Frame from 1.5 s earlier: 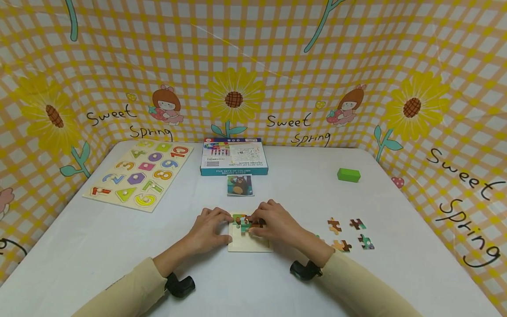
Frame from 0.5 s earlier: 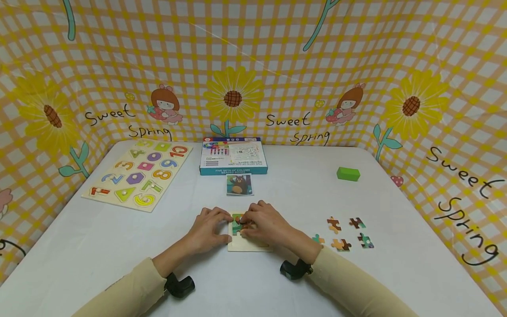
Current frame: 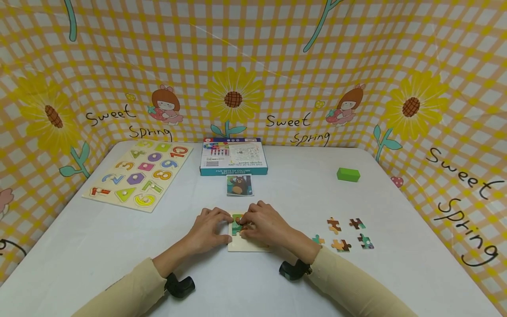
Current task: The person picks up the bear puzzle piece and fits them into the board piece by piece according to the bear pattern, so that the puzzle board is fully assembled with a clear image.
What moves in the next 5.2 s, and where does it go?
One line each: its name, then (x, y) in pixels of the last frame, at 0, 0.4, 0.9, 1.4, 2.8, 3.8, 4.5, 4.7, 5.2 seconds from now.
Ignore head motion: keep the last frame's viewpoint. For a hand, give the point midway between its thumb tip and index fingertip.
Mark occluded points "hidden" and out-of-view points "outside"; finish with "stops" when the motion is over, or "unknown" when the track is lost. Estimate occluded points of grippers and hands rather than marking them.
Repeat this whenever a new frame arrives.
right hand: (255, 228) (255, 228) (255, 228) (256, 229) (279, 221) (342, 222) (350, 224) stops

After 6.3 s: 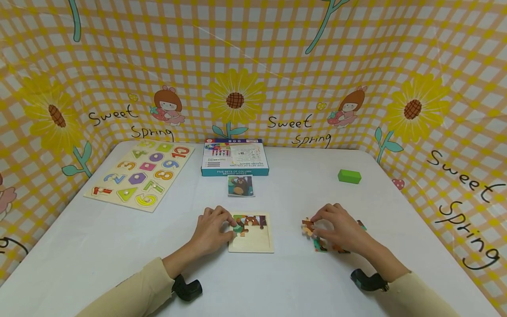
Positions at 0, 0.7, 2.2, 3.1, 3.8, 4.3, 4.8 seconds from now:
orange and brown bear torso puzzle piece: (308, 227) (274, 230) (249, 230) stops
left hand: (249, 230) (249, 230) (249, 230) (256, 229) stops
right hand: (325, 227) (291, 230) (269, 229) stops

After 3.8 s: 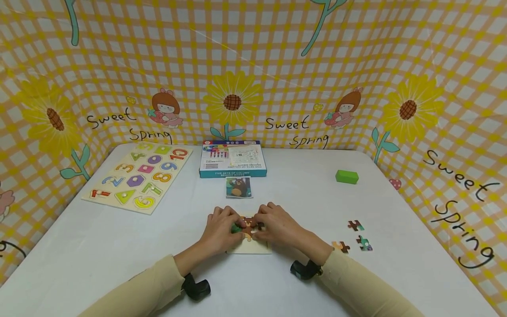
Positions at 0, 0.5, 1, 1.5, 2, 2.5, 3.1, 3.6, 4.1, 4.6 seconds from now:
right hand: (267, 231) (267, 231) (267, 232) (270, 229) (297, 217) (338, 213) (362, 218) (368, 224) stops

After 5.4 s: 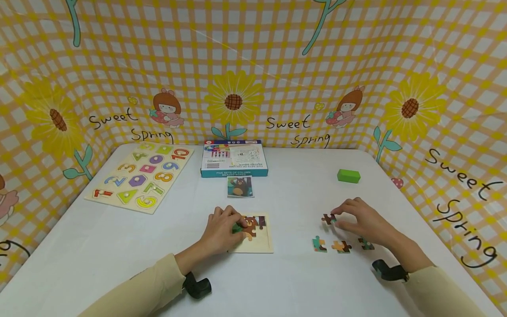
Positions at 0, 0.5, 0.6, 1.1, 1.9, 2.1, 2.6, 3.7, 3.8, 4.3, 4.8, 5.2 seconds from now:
dark brown and green puzzle piece: (330, 219) (300, 224) (294, 225) (271, 227) (262, 229) stops
left hand: (258, 230) (258, 230) (258, 230) (259, 230) (258, 230) (258, 230) (259, 230) (270, 229) (269, 230) (270, 229) (256, 229) (248, 236)
right hand: (346, 219) (317, 224) (312, 225) (291, 226) (281, 229) stops

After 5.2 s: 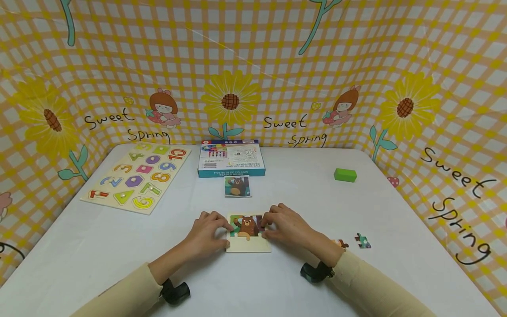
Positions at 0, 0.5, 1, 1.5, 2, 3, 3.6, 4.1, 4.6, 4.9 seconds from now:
teal and orange puzzle corner piece: hidden hidden hidden (317, 248) (317, 244) (316, 244) (306, 240) (277, 235) (252, 238) (241, 241)
right hand: (276, 230) (276, 231) (286, 227) (313, 232) (328, 242) (333, 245) (323, 240) (295, 235) (270, 239) (261, 241)

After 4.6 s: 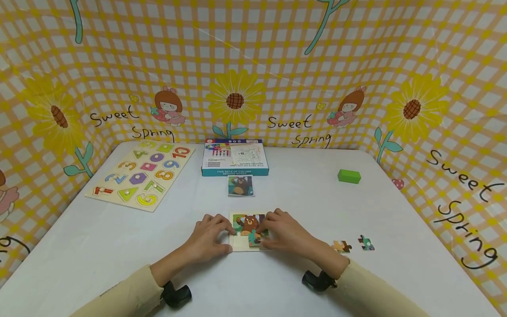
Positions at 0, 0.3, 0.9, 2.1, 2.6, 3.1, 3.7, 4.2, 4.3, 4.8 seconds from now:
teal and orange puzzle corner piece: (255, 238) (244, 241) (240, 240) stops
right hand: (273, 239) (264, 241) (258, 241) (258, 240) (259, 241) (277, 232) (325, 229) (348, 241) (351, 242) (357, 246)

